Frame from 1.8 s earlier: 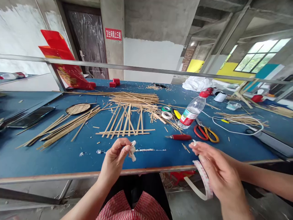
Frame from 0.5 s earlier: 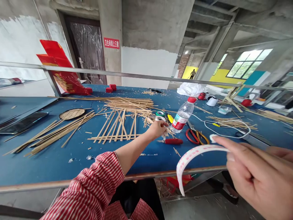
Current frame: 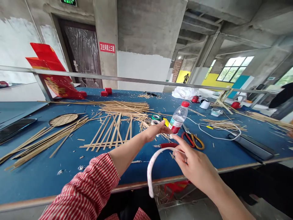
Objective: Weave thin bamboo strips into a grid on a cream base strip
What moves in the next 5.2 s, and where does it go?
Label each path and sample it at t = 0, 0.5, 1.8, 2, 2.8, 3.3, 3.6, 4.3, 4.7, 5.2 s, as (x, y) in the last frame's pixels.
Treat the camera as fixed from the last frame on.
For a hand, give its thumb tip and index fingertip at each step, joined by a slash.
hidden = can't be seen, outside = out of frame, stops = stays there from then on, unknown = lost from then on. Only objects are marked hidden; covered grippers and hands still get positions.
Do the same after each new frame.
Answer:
cream adhesive base strip: (156, 155) (144, 140) (112, 164) stops
crumpled white tape wad: (155, 122) (122, 130) (64, 149) (65, 148) (67, 146) (79, 159) (83, 156) (99, 156) (98, 156) (105, 156)
white backing paper with red print: (156, 155) (144, 140) (112, 164) stops
left hand: (165, 120)/(173, 132) (136, 156)/(136, 156) (75, 163)/(79, 165) (75, 164)/(79, 165) (75, 167)/(80, 166) (97, 197)/(99, 168) (106, 190)/(104, 164) (116, 193)/(114, 164) (117, 197)/(114, 163) (124, 191)/(122, 164)
right hand: (179, 151)/(172, 134) (161, 137)/(159, 127) (123, 160)/(111, 156) (122, 161)/(111, 158) (124, 162)/(111, 160) (123, 162)/(111, 160) (123, 163)/(112, 160) (126, 163)/(119, 153) (141, 162)/(134, 148) (140, 157)/(129, 154)

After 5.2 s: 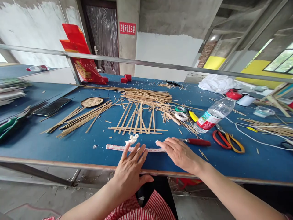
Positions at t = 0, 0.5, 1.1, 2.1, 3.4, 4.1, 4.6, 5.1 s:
crumpled white tape wad: (132, 140) (140, 141) (148, 141) (157, 141) (160, 137) (165, 142) (162, 143) (160, 148)
left hand: (153, 176)/(150, 151) (162, 181)/(156, 152) (171, 184)/(163, 152) (179, 182)/(172, 153) (150, 132)/(155, 127) (159, 139)/(157, 129) (162, 141)/(158, 139) (155, 136)/(151, 129)
right hand: (168, 148)/(156, 143) (168, 150)/(157, 144) (177, 152)/(164, 146) (175, 150)/(170, 137) (166, 145)/(165, 134) (169, 145)/(172, 143) (175, 149)/(178, 127) (167, 154)/(169, 141)

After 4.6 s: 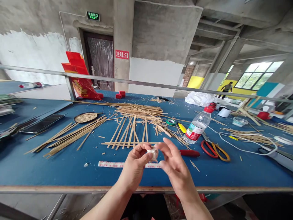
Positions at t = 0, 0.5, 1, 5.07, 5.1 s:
crumpled white tape wad: (153, 154) (152, 160) (161, 162) hidden hidden
left hand: (153, 152)/(150, 150) (147, 148)/(144, 141) (149, 165)/(151, 144) (120, 142)/(138, 138) (121, 142)/(140, 138)
right hand: (165, 159)/(166, 138) (159, 165)/(159, 152) (164, 159)/(164, 150) (198, 173)/(167, 159) (198, 173)/(167, 159)

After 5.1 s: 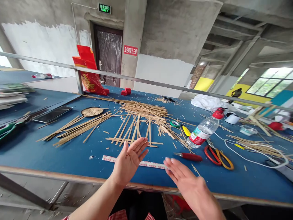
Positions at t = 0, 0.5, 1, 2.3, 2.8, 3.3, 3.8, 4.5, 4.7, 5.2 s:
left hand: (127, 141)/(145, 138) (155, 159)/(154, 140) (183, 192)/(182, 156) (132, 191)/(136, 163) (119, 185)/(121, 159) (110, 174)/(112, 154) (99, 156)/(106, 151) (92, 150)/(98, 144) stops
right hand: (201, 179)/(170, 162) (162, 162)/(160, 141) (198, 166)/(189, 137) (138, 187)/(136, 163) (150, 185)/(151, 162) (122, 187)/(129, 160) (154, 181)/(159, 160) (107, 157)/(100, 146) stops

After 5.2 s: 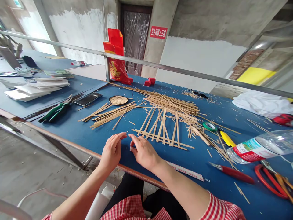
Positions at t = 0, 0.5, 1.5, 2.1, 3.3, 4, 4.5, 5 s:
left hand: (121, 140)/(127, 135) (121, 140)/(127, 135) (120, 140)/(126, 135) (118, 140)/(124, 135) (138, 144)/(143, 140) (127, 141)/(132, 136) stops
right hand: (133, 148)/(128, 135) (133, 149)/(128, 137) (133, 145)/(126, 134) (133, 147)/(129, 134) (229, 209)/(211, 184) (145, 152)/(140, 140) (145, 151)/(141, 140) (144, 153)/(140, 142)

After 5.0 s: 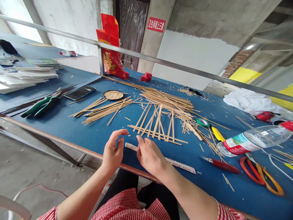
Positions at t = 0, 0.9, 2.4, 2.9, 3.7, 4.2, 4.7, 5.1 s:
left hand: (123, 138)/(128, 133) (122, 138)/(127, 133) (125, 138)/(128, 132) (124, 124)/(126, 118) (130, 126)/(134, 125) (132, 126)/(135, 126) (133, 127)/(137, 126) (135, 126)/(137, 128)

